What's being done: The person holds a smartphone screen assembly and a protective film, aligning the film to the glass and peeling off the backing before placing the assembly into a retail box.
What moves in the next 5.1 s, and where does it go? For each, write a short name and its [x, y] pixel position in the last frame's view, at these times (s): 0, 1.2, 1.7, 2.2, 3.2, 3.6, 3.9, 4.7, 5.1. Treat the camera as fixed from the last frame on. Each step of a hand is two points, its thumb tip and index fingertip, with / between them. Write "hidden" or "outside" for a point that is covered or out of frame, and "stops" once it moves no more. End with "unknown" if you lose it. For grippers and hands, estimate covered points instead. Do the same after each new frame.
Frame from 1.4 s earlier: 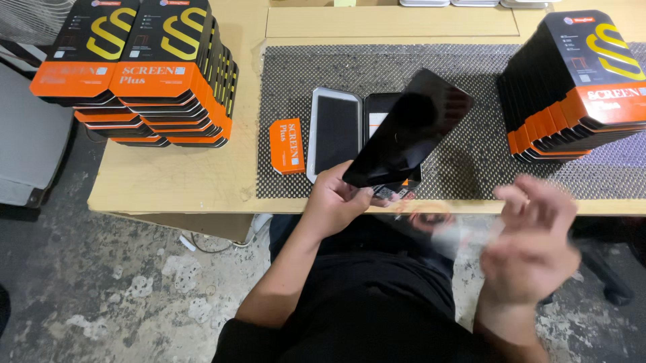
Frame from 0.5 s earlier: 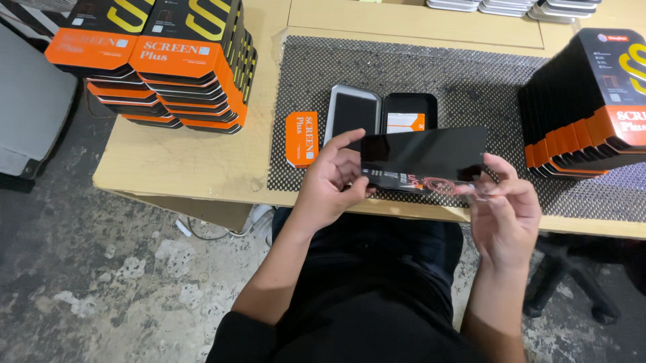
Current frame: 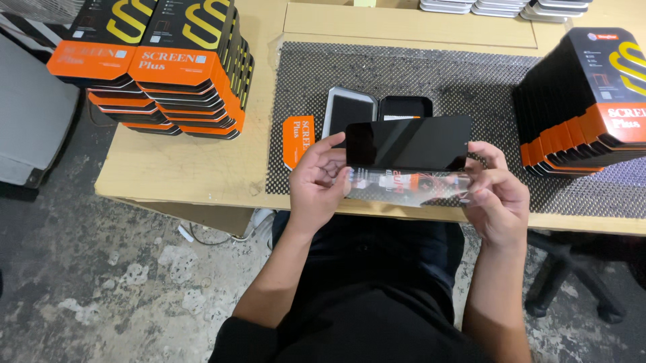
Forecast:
smartphone screen assembly with orange back: [408, 143] [411, 154] [411, 152] [410, 157] [406, 174] [404, 178] [400, 176] [399, 179] [400, 181]
left hand: [349, 167]/[341, 136] [348, 172]/[344, 139] [347, 168]/[341, 134] [355, 175]/[346, 130] [353, 173]/[361, 147] [350, 168]/[355, 149] stops
right hand: [476, 187]/[474, 192] [471, 207]/[465, 207] [467, 207]/[464, 208] [476, 179]/[474, 182] [468, 178]/[472, 170] [462, 182]/[464, 182] [475, 179]/[471, 184] [460, 190]/[462, 194] [459, 195]/[458, 198]

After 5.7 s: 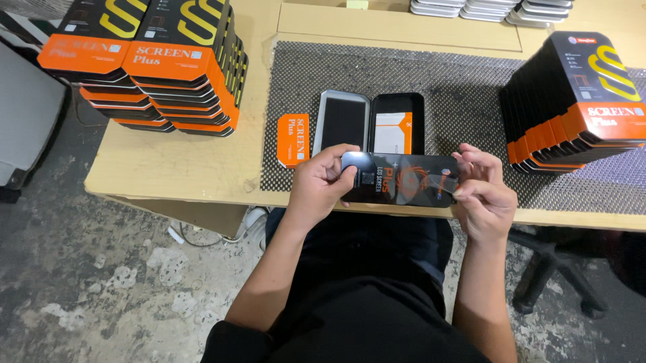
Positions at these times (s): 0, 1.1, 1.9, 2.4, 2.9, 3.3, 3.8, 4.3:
smartphone screen assembly with orange back: [400, 178] [408, 181] [412, 181] [413, 182] [409, 183] [405, 182] [407, 187] [407, 188]
clear printed protective film: [400, 180] [411, 179] [415, 173] [415, 167] [411, 168] [409, 186] stops
left hand: [353, 170]/[355, 150] [355, 175]/[363, 157] [362, 174]/[372, 159] [362, 173]/[373, 158] [357, 172]/[366, 157] stops
right hand: [457, 195]/[455, 195] [469, 176]/[468, 180] [473, 161]/[473, 165] [476, 159]/[477, 160] [471, 167]/[473, 168] [471, 177]/[468, 183] [473, 190]/[469, 194] [478, 194]/[474, 199]

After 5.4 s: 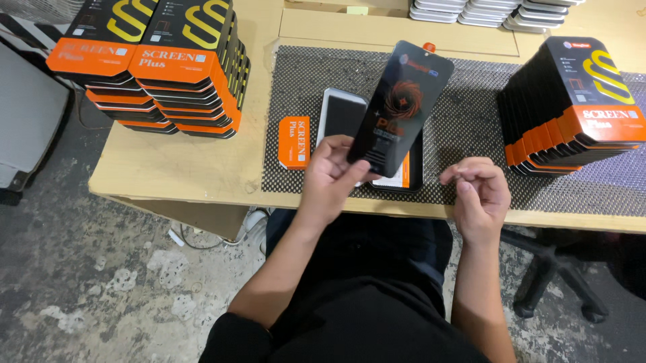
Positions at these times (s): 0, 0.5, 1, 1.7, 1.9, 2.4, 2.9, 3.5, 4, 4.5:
smartphone screen assembly with orange back: [400, 109] [403, 122] [409, 127] [430, 147] [431, 152] [430, 151] [437, 112] [410, 103] [360, 101] [389, 120]
clear printed protective film: [400, 109] [403, 122] [409, 127] [430, 147] [431, 152] [430, 151] [437, 112] hidden hidden hidden
left hand: [365, 163]/[356, 139] [376, 175]/[367, 148] [375, 178]/[371, 154] [389, 189]/[387, 162] [388, 192]/[390, 165] [386, 188]/[389, 162] [406, 163]/[402, 133] [412, 145]/[413, 105] [366, 171]/[382, 111] [390, 189]/[413, 136]
right hand: [462, 178]/[465, 174] [427, 214]/[415, 149] [527, 123]/[500, 76] [444, 155]/[440, 135] [447, 150]/[450, 139] [450, 146]/[452, 137] [431, 159]/[426, 138] [407, 167]/[408, 131] [439, 187]/[428, 176] [393, 194]/[383, 192]

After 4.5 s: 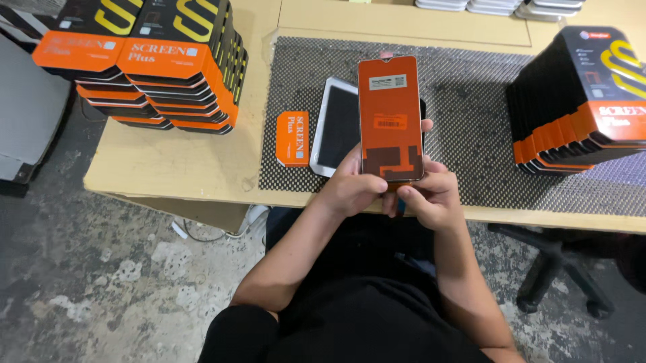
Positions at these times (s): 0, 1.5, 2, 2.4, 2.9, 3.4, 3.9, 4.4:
smartphone screen assembly with orange back: [390, 119] [379, 131] [376, 130] [377, 131] [351, 119] [336, 113] [356, 114] [368, 120]
left hand: [390, 193]/[415, 136] [395, 167]/[408, 146] [396, 168]/[408, 143] [395, 162]/[403, 148] [365, 155]/[378, 128] [359, 156]/[366, 121] [368, 160]/[382, 133] [369, 164]/[380, 141]
right hand: [394, 196]/[384, 193] [392, 192]/[397, 202] [380, 196]/[388, 198] [379, 187]/[387, 198] [388, 190]/[389, 197] [412, 209]/[411, 194] [411, 207]/[407, 186] [384, 174]/[389, 151]

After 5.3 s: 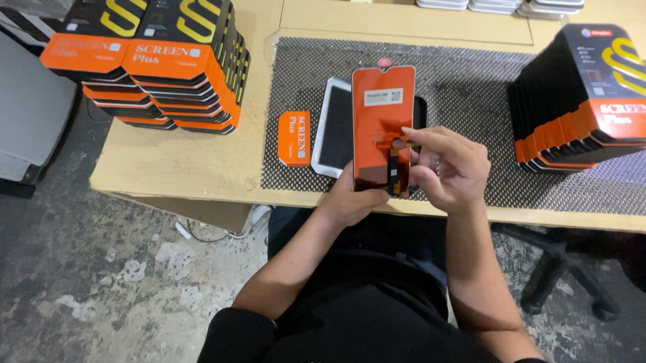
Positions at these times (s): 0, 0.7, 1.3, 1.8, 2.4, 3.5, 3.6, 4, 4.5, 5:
smartphone screen assembly with orange back: [383, 129] [423, 114] [393, 135] [398, 142] hidden hidden hidden hidden hidden hidden
clear printed protective film: hidden [423, 114] [393, 135] [398, 142] hidden hidden hidden hidden hidden hidden
black hinged retail box with yellow S logo: [345, 131] [345, 131] [345, 131] [375, 137] [392, 144] [408, 173] [412, 166] [414, 162] [426, 160] [461, 160]
orange SCREEN Plus cardboard sleeve: [295, 138] [295, 138] [295, 138] [295, 138] [295, 138] [295, 138] [295, 138] [336, 170] [355, 170] [379, 167]
left hand: [397, 198]/[399, 156] [417, 174]/[401, 111] [337, 177]/[316, 139] [383, 175]/[376, 128] [400, 197]/[406, 168] [349, 206]/[354, 130] [303, 184]/[314, 132] [348, 211]/[354, 134] [373, 212]/[376, 126] [396, 209]/[395, 124]
right hand: [410, 168]/[405, 136] [418, 132]/[424, 101] [400, 132]/[418, 96] [421, 136]/[427, 115] [413, 156]/[415, 133] [461, 156]/[462, 130] [467, 152]/[473, 123] [472, 150]/[480, 122] [473, 151]/[484, 122] [466, 162]/[487, 130]

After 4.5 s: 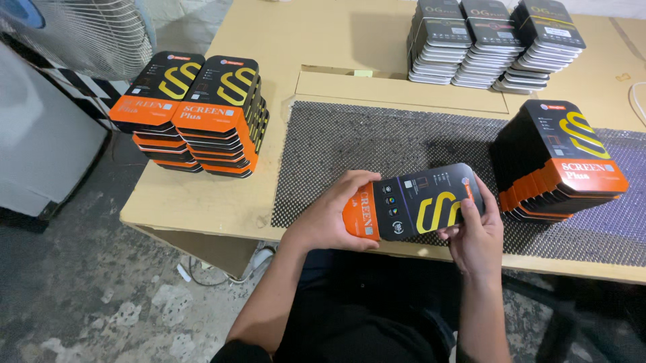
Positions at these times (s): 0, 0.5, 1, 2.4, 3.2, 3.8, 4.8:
black hinged retail box with yellow S logo: [420, 203] [431, 203] [453, 225] outside [617, 136] outside [596, 51]
orange SCREEN Plus cardboard sleeve: [361, 213] [384, 212] [417, 256] [606, 175] [588, 178] [617, 139] [570, 126]
stack of black and orange retail boxes: [555, 161] [555, 161] [555, 161] [555, 161] [575, 156] [613, 98] [580, 69]
left hand: [377, 252]/[380, 177] [398, 250]/[396, 175] [392, 233]/[394, 206] [580, 171]/[563, 161] [582, 140]/[519, 156] [610, 83]/[537, 113] [560, 68]/[513, 99]
right hand: [466, 201]/[474, 176] [460, 211]/[477, 184] [485, 204]/[489, 176] [621, 184]/[623, 168] outside/[576, 158] outside/[617, 104] [630, 89]/[569, 95]

